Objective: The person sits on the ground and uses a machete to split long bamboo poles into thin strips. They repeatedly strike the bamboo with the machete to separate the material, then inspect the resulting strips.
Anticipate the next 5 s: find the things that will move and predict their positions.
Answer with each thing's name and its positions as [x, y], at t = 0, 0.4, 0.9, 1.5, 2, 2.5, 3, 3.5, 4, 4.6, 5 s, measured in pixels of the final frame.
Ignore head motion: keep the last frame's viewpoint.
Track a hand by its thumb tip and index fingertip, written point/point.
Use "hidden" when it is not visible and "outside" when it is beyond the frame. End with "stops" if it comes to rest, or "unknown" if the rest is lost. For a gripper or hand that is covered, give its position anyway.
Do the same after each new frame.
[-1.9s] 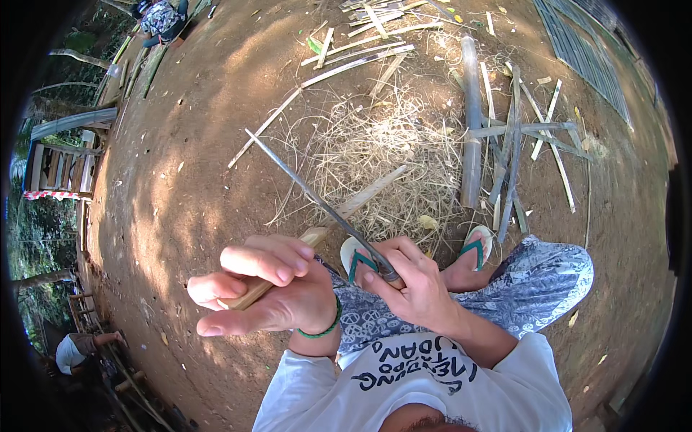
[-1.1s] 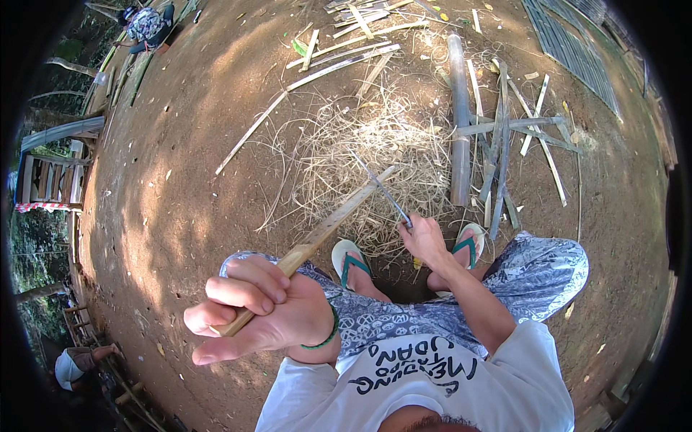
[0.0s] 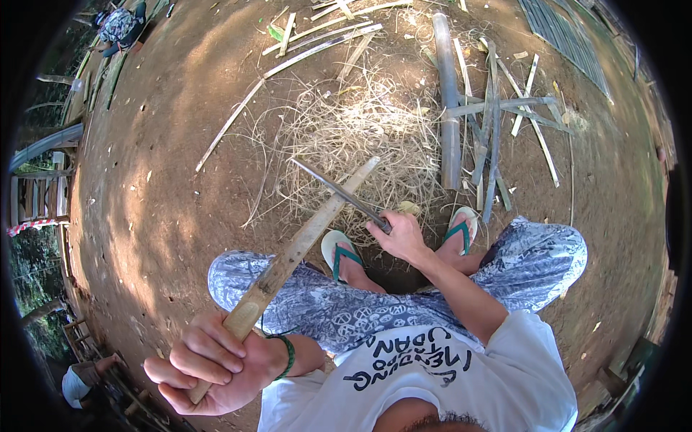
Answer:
machete with reddish handle: [348, 197] [337, 189] [360, 192] [399, 176] [363, 183] [364, 183] [400, 178] [375, 154] [361, 143] [328, 221] [337, 255]
long flat bamboo strip: [297, 248] [288, 246] [285, 242] [284, 234] [277, 235] [283, 234] [275, 222] [231, 227] [186, 234] [357, 203] [378, 207]
left hand: [155, 386]/[189, 383] [145, 361]/[184, 365] [130, 343]/[175, 343] [123, 323]/[168, 323] [85, 329]/[122, 306] [93, 306]/[126, 292] [83, 288]/[111, 268] [96, 303]/[82, 251] [110, 341]/[87, 325] [350, 249]/[331, 257] [368, 259]/[366, 262]
right hand: [374, 225]/[383, 224] [380, 205]/[387, 204] [385, 212]/[391, 210] [403, 203]/[409, 211] [373, 220]/[382, 227] [385, 215]/[393, 218] [403, 209]/[410, 214] [381, 200]/[389, 210] [364, 227]/[376, 240] [419, 324]/[441, 294] [426, 326]/[461, 291]

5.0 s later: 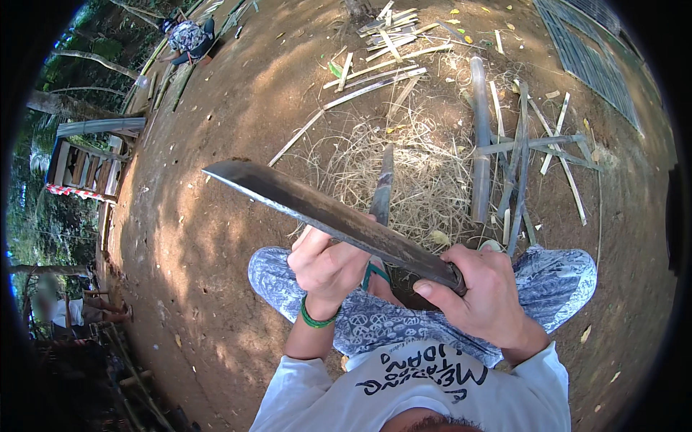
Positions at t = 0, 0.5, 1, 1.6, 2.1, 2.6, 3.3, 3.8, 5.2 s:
machete with reddish handle: [351, 227] [354, 229] [355, 240] [399, 258] [370, 223] [356, 202] [379, 182] [372, 192] [395, 164]
long flat bamboo strip: [382, 194] [384, 193] [387, 198] [385, 199] [384, 200] [372, 192] [378, 193] [354, 215] [334, 191]
left hand: [373, 234]/[368, 229] [378, 234]/[371, 233] [366, 266]/[355, 253] [428, 189]/[445, 82] [357, 188]/[347, 123] [356, 244]/[349, 231] [362, 242]/[359, 236] [339, 269]/[323, 263] [274, 234]/[262, 226]
right hand: [412, 293]/[448, 275] [415, 286]/[451, 273] [423, 286]/[450, 275] [430, 280]/[458, 277] [419, 254]/[441, 253] [403, 239]/[423, 238] [410, 213]/[426, 216] [406, 222]/[423, 231] [412, 177]/[414, 180]

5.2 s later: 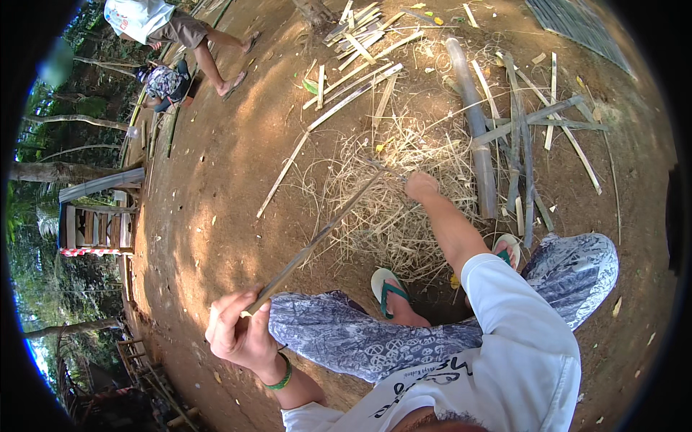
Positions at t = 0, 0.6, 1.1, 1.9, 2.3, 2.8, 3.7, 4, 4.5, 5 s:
machete with reddish handle: [394, 173] [418, 185] [428, 196] [362, 247] [369, 247] [363, 271] [396, 208] [383, 203] [428, 189] [413, 161]
long flat bamboo strip: [317, 240] [312, 251] [306, 255] [344, 286] [348, 284] [356, 285] [333, 266] [323, 266] [324, 254] [248, 248]
left hand: [265, 296]/[250, 292] [230, 314]/[209, 309] [243, 304]/[222, 300] [322, 345]/[301, 342] [326, 348]/[305, 345] [337, 355]/[314, 352] [287, 327]/[276, 333] [276, 325]/[268, 330] [265, 311]/[254, 317] [154, 329]/[159, 327]
right hand: [414, 183]/[417, 185] [426, 201]/[434, 207] [430, 211]/[440, 218] [395, 299]/[409, 300] [410, 291]/[420, 290] [412, 289]/[423, 290] [420, 234]/[426, 235] [415, 225]/[422, 225] [438, 213]/[445, 212] [415, 196]/[419, 204]

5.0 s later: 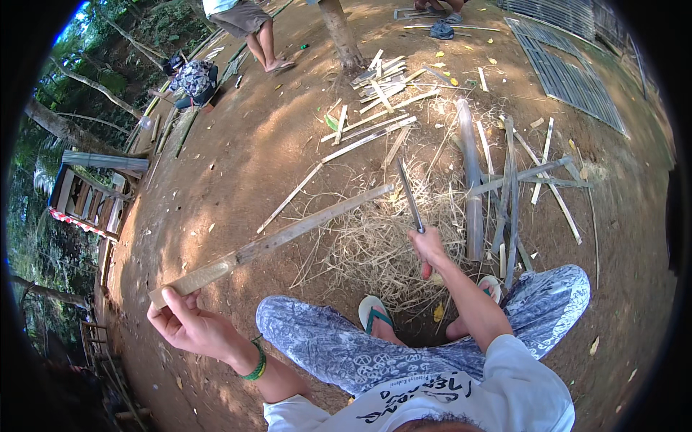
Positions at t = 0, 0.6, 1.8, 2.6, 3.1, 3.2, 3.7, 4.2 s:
machete with reddish handle: [412, 202] [443, 125] [509, 90] [388, 112] [402, 135] [418, 118] [489, 90] [422, 174]
long flat bamboo strip: [276, 240] [342, 189] [461, 96] [397, 137] [394, 166] [398, 182] [395, 230] [386, 229]
left hand: [165, 295]/[169, 294] [209, 281]/[211, 275] [354, 207]/[344, 196] [396, 191]/[401, 186] [387, 216]/[401, 213] [389, 230]/[401, 227] [375, 279]/[389, 280] [376, 244]/[401, 246]
right hand: [410, 233]/[412, 240] [423, 148]/[422, 157] [455, 122]/[456, 124] [440, 132]/[453, 135] [461, 128]/[466, 122] [474, 125]/[479, 122] [512, 127]/[519, 127] [465, 192]/[472, 184]

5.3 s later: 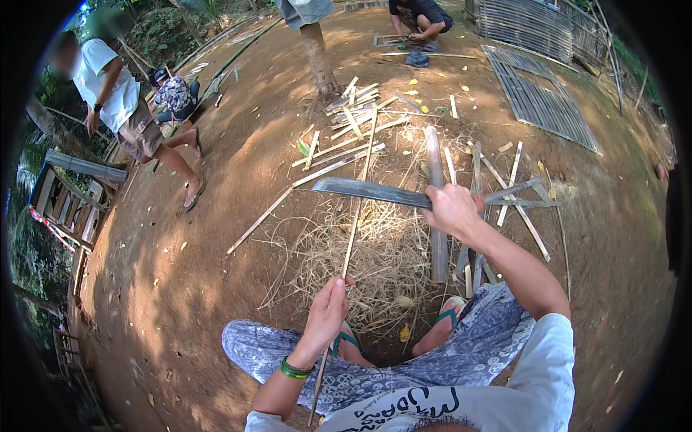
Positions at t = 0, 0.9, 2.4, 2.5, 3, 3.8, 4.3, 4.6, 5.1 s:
machete with reddish handle: [384, 193] [376, 240] [384, 238] [451, 148] [463, 120] [358, 238] [360, 241] [368, 218] [393, 173]
long flat bamboo strip: [348, 257] [360, 277] [355, 286] [358, 288] [336, 235] [374, 205] [373, 204] [376, 200] [371, 227]
left hand: [340, 282]/[355, 285] [345, 310]/[361, 314] [343, 317]/[359, 323] [337, 333]/[353, 338] [319, 275]/[350, 283] [358, 216]/[379, 243] [367, 216]/[379, 236] [371, 217]/[383, 239] [365, 241]/[375, 257]
right hand: [428, 211]/[434, 206] [428, 227]/[432, 221] [430, 222]/[434, 218] [461, 186]/[466, 184] [460, 164]/[464, 174] [413, 230]/[413, 226] [412, 220]/[411, 215] [418, 208]/[419, 200] [438, 178]/[440, 174]

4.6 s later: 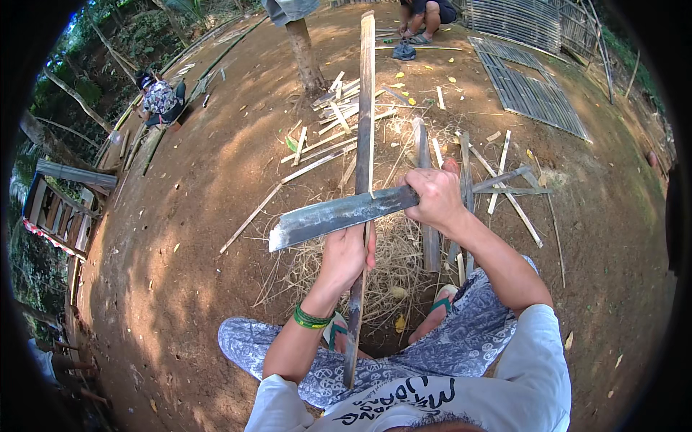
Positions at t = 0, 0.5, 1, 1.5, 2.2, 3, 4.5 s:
machete with reddish handle: [357, 208] [380, 163] [415, 137] [449, 109] [338, 246] [373, 174] [441, 95]
long flat bamboo strip: [363, 189] [359, 216] [349, 271] [358, 268] [351, 218] [350, 233] [369, 236]
left hand: [359, 206]/[372, 228] [354, 230]/[365, 246] [334, 298]/[344, 313] [331, 305]/[339, 322] [342, 219]/[361, 250] [338, 248]/[351, 275] [339, 278]/[340, 307]
right hand: [406, 196]/[406, 188] [425, 167]/[427, 162] [449, 146]/[452, 145] [449, 144]/[459, 149] [393, 236]/[396, 228] [420, 174]/[422, 169] [462, 134]/[466, 135]

